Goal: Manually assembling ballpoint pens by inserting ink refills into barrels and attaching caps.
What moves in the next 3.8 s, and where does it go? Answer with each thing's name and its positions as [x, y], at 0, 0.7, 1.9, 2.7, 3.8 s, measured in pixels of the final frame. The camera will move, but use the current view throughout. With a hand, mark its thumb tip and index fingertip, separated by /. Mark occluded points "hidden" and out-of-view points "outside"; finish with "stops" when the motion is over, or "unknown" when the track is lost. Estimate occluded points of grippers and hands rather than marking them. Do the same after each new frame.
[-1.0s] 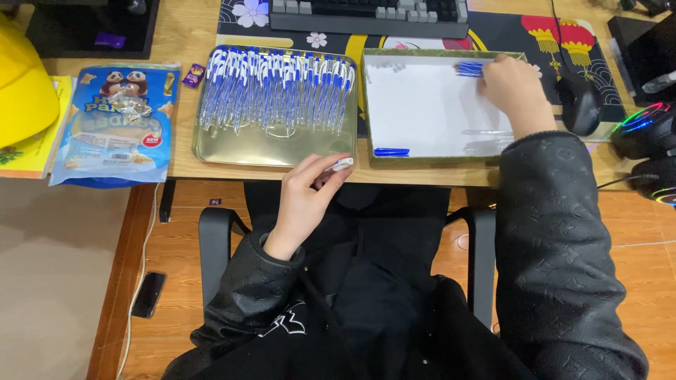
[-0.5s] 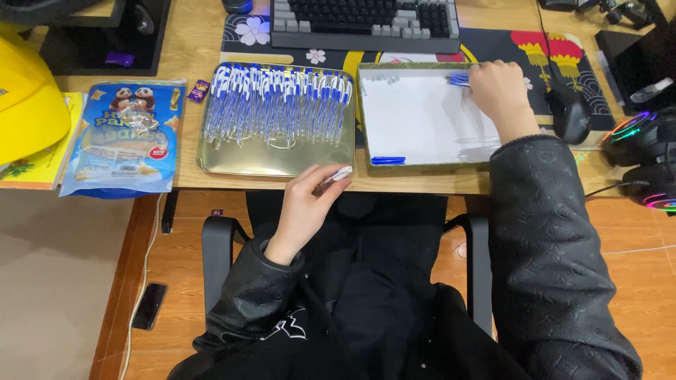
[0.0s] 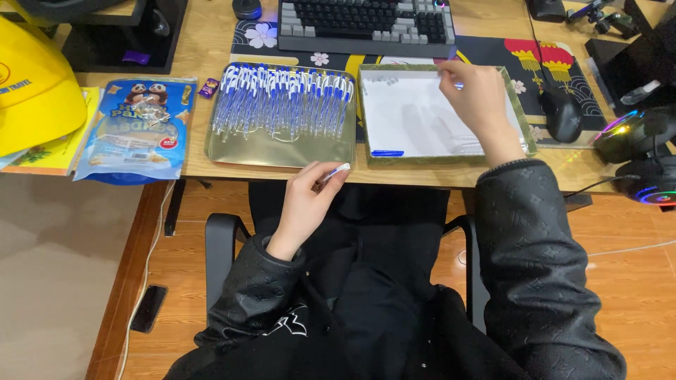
clear pen barrel with white grip: [333, 174] [346, 155] [332, 157] [333, 158] [342, 160]
blue ink refill: [448, 62] [411, 97] hidden hidden hidden
left hand: [344, 175]/[347, 171] [355, 157]/[358, 144] [349, 155]/[349, 139] [350, 155]/[350, 139] [356, 160]/[358, 142]
right hand: [447, 74]/[438, 69] [406, 95]/[409, 88] [390, 153]/[388, 145] [399, 140]/[393, 136] [372, 131]/[374, 124]

